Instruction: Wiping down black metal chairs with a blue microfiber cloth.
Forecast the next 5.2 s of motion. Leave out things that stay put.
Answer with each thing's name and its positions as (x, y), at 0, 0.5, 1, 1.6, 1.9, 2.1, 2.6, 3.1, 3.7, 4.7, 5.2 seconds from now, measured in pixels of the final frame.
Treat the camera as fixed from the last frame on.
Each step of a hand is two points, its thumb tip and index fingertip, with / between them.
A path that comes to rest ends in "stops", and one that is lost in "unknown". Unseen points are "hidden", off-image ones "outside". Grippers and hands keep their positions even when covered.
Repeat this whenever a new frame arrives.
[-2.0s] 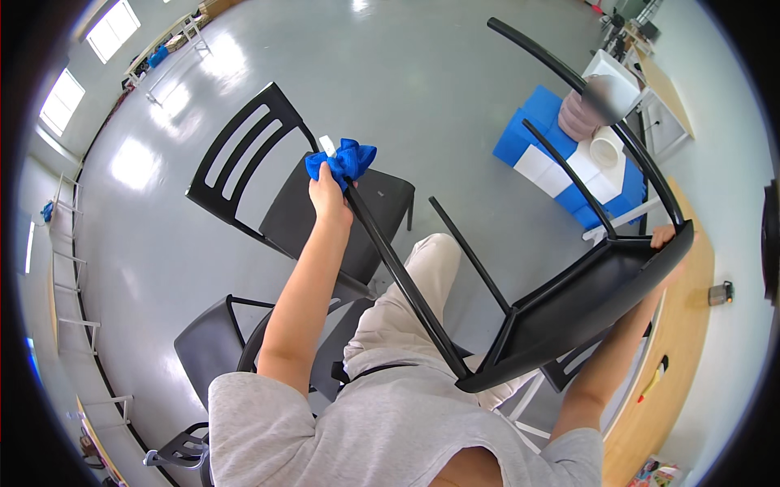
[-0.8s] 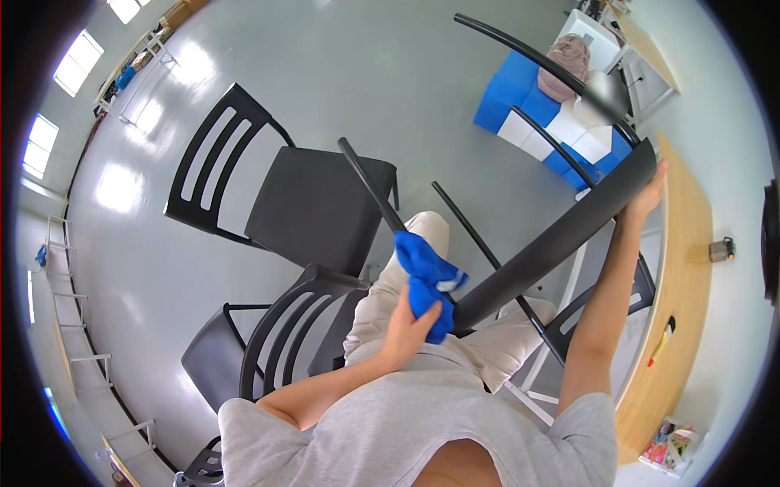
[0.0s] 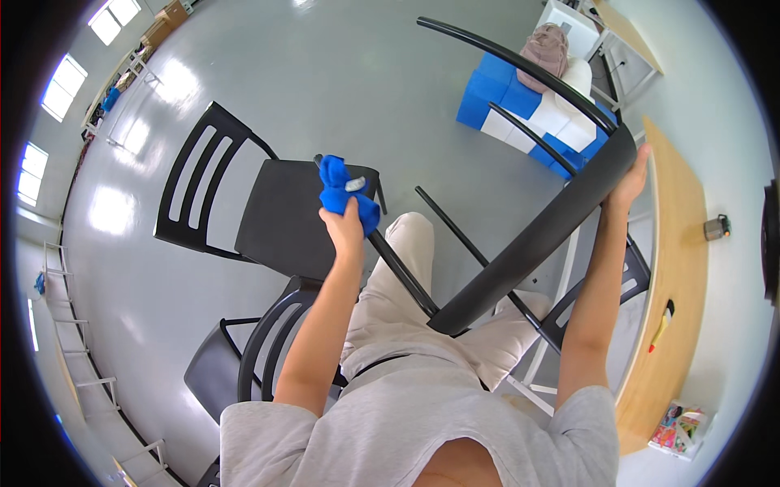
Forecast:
black metal chair with slatted back: (542, 234) (529, 225) (532, 206) (528, 196) (517, 216) (520, 231) (518, 242) (528, 259) (535, 276) (541, 267) (524, 246)
blue microfiber cloth: (347, 195) (379, 251) (377, 224) (418, 156) (426, 164) (430, 184) (430, 178) (454, 206) (426, 188) (444, 195) (462, 201)
left hand: (352, 198)/(336, 202) (404, 254)/(409, 255) (401, 224)/(400, 235) (433, 158)/(433, 165) (439, 167)/(440, 170) (439, 183)/(440, 187) (432, 187)/(432, 185) (462, 195)/(467, 194) (428, 176)/(427, 182) (444, 182)/(444, 187) (464, 193)/(470, 188)
right hand: (644, 148)/(618, 138) (627, 134)/(599, 134) (619, 293)/(625, 290) (548, 360)/(546, 362) (545, 385)/(541, 387) (546, 397)/(541, 399) (545, 402)/(543, 404) (549, 412)/(546, 414) (562, 394)/(559, 395) (567, 411)/(565, 411) (564, 401)/(563, 403)

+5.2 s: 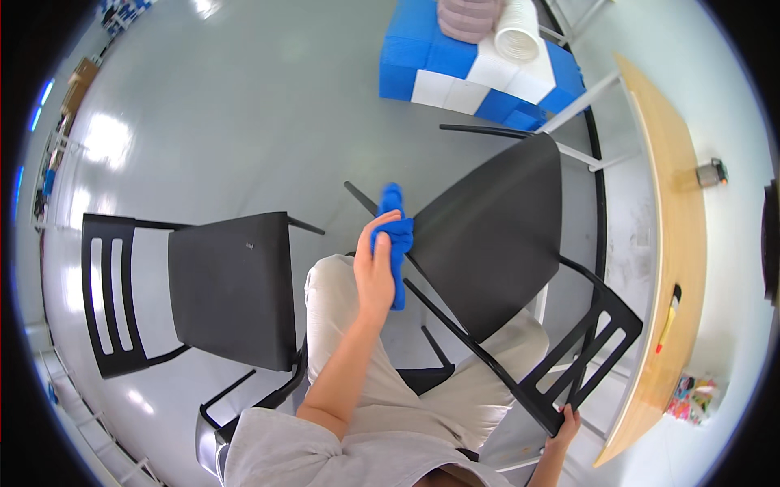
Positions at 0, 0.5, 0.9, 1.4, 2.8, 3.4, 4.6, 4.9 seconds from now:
black metal chair with slatted back: (494, 237) (483, 236) (482, 223) (484, 220) (489, 208) (489, 224) (480, 213) (481, 214)
blue microfiber cloth: (394, 241) (485, 171) (461, 313) (515, 166) (455, 225) (497, 346) (427, 247) (450, 303)
left hand: (393, 231)/(402, 217) (515, 203)/(528, 177) (468, 335)/(486, 321) (530, 200)/(545, 175) (464, 257)/(481, 226) (494, 353)/(498, 343) (426, 249)/(409, 231) (453, 301)/(444, 285)
right hand: (568, 405)/(567, 407) (561, 406)/(560, 407) (558, 406)/(557, 405) (550, 403)/(550, 402) (555, 389)/(559, 382) stops

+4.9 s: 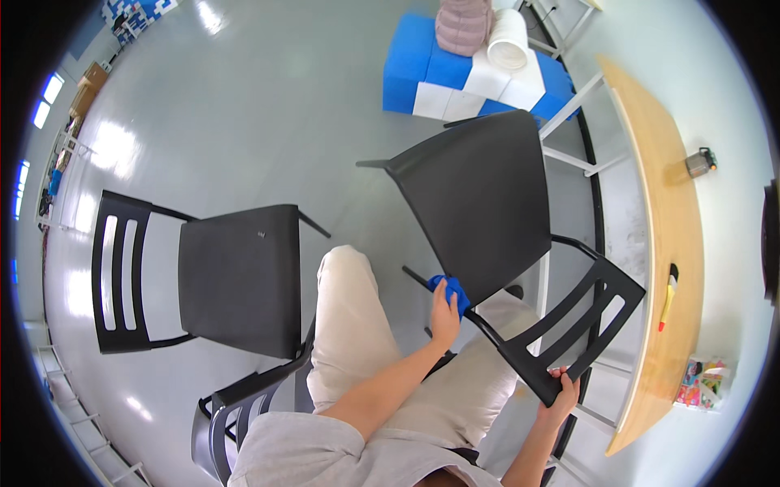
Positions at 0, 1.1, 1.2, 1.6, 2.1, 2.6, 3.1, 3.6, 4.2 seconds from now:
black metal chair with slatted back: (478, 203) (484, 201) (492, 204) (481, 199) (489, 191) (507, 207) (491, 221) (499, 247) (499, 247)
blue microfiber cloth: (452, 293) (415, 235) (420, 171) (452, 172) (446, 230) (446, 255) (425, 254) (553, 252) (584, 327)
left hand: (455, 291)/(446, 277) (411, 225)/(405, 214) (433, 189)/(429, 168) (463, 194)/(472, 180) (457, 253)/(471, 237) (451, 281)/(463, 267) (433, 266)/(436, 259) (571, 199)/(579, 204) (604, 321)/(607, 282)
right hand: (564, 375)/(568, 367) (563, 374)/(567, 365) (563, 375)/(568, 367) (559, 376)/(564, 368) (558, 369)/(565, 361) (545, 362)/(555, 355) (526, 299)/(538, 283) (588, 295)/(624, 274) (588, 327)/(606, 302)

